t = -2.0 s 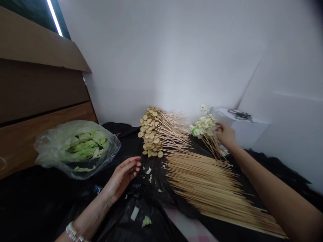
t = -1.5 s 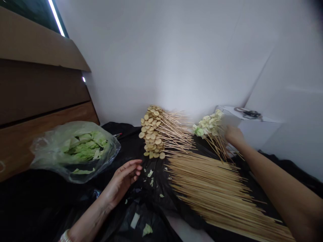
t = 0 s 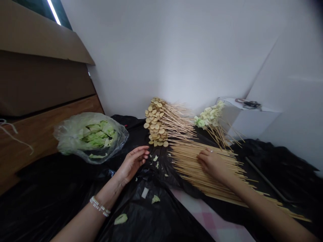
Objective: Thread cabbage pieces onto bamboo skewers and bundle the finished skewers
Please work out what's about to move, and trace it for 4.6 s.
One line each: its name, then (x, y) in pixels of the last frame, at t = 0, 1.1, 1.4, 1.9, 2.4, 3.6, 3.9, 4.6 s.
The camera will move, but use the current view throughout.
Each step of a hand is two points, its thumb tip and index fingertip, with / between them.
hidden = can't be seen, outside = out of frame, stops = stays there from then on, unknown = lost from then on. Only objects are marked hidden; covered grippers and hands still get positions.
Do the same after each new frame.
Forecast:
bamboo skewer: hidden (162, 169) (161, 171) (161, 171) (161, 171) (168, 162) stops
pale cabbage leaf: hidden (105, 201) (105, 201) (110, 193) (115, 186) (142, 151) stops
left hand: (147, 151)/(148, 148) (126, 140)/(133, 140) (111, 133)/(118, 133) (116, 195)/(115, 186) (124, 180)/(127, 170) (146, 154)/(145, 150) stops
right hand: (199, 158)/(199, 162) (171, 173)/(161, 167) (172, 175)/(161, 170) (171, 175)/(161, 170) (172, 174)/(161, 169) (175, 167)/(168, 161) stops

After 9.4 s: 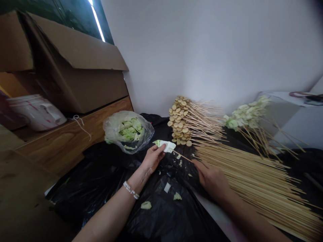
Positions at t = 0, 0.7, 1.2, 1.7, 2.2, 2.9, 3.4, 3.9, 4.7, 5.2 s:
bamboo skewer: (192, 161) (191, 164) (190, 164) (190, 163) (190, 162) (203, 155) (188, 151) (182, 151) stops
pale cabbage leaf: (167, 146) (167, 147) (167, 149) (167, 149) (161, 144) (178, 152) (176, 153) (177, 156) (179, 159) (179, 159)
left hand: (166, 145)/(164, 146) (165, 145)/(166, 147) (164, 145)/(167, 147) (164, 146)/(167, 150) (161, 141)/(162, 144) (178, 155)/(174, 152) (177, 154)/(175, 152) (178, 156)/(177, 156) (179, 160)/(178, 159) (179, 159)/(177, 159)
right hand: (198, 168)/(191, 162) (195, 169)/(189, 166) (195, 170)/(188, 164) (196, 170)/(187, 165) (196, 168)/(189, 162) (198, 159)/(197, 151) (179, 153)/(178, 155) (177, 160)/(178, 156) (180, 161)/(183, 161) (179, 161)/(181, 158)

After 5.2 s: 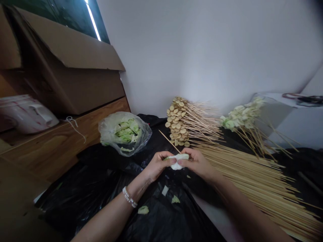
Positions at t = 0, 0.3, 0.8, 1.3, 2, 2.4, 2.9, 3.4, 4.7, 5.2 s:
bamboo skewer: (181, 153) (180, 154) (183, 156) (185, 153) (187, 149) (189, 158) (185, 163) (184, 163) (181, 165) (181, 166)
pale cabbage leaf: (178, 161) (177, 162) (181, 165) (182, 162) (169, 149) (164, 146) (160, 145) (159, 143) (161, 144) (167, 147)
small green-white cabbage piece: hidden hidden hidden (166, 156) (162, 157) (159, 156) (158, 156) (158, 155) (159, 155) (164, 158)
left hand: (177, 161)/(176, 160) (178, 161)/(175, 161) (179, 162)/(181, 164) (170, 149)/(169, 149) (170, 152)/(167, 149) (165, 151)/(162, 147) (161, 146)/(161, 144) (160, 146)/(159, 144) (164, 148)/(160, 147) (168, 150)/(165, 149)
right hand: (177, 162)/(180, 160) (178, 158)/(179, 160) (178, 159)/(181, 162) (182, 155)/(179, 157) (185, 150)/(181, 150) (188, 161)/(184, 163) (186, 166)/(180, 168) (185, 166)/(179, 168) (182, 167)/(177, 171) (180, 166)/(174, 169)

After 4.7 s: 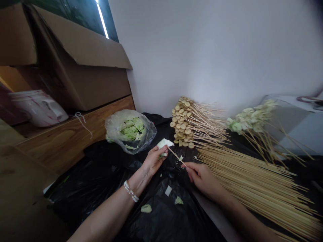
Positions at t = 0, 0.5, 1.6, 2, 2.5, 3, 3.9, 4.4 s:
bamboo skewer: (186, 166) (185, 167) (193, 155) (187, 166) (185, 167) stops
pale cabbage leaf: (166, 144) (172, 147) (189, 149) (181, 159) (180, 161) stops
small green-white cabbage piece: (163, 155) (168, 158) (167, 152) (164, 147) stops
left hand: (169, 148)/(164, 147) (173, 150)/(170, 149) (168, 155)/(170, 143) (165, 152)/(166, 140) (166, 146)/(165, 142) (165, 144)/(162, 144) stops
right hand: (186, 168)/(181, 171) (184, 167)/(178, 169) (192, 158)/(186, 160) (186, 169)/(181, 171) (185, 170)/(181, 172) (184, 170)/(180, 173) stops

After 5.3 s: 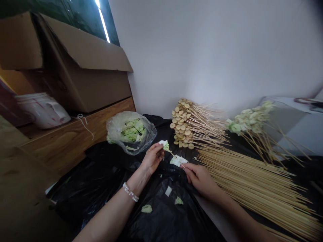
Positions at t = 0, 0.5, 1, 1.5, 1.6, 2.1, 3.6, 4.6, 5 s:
bamboo skewer: (184, 167) (184, 167) (185, 166) (185, 167) (184, 166) (183, 166) (181, 170) (184, 168) (207, 165)
pale cabbage leaf: (178, 161) (178, 161) (178, 160) (179, 160) (179, 159) (178, 157) (172, 155) (175, 152) (194, 143)
small green-white cabbage piece: (165, 145) (166, 146) (167, 146) (170, 148) (174, 151) (171, 148) (165, 147) (167, 145) (189, 135)
left hand: (164, 145)/(161, 144) (164, 145)/(164, 142) (165, 146)/(166, 142) (168, 149)/(170, 145) (171, 151)/(174, 147) (177, 153)/(177, 152) (167, 145)/(168, 143) (175, 153)/(175, 150) (174, 150)/(175, 147)
right hand: (184, 169)/(181, 176) (185, 169)/(181, 175) (186, 169)/(180, 172) (184, 168)/(179, 170) (184, 167)/(179, 169) (182, 168)/(177, 169) (179, 171)/(176, 174) (182, 168)/(178, 172) (204, 161)/(196, 160)

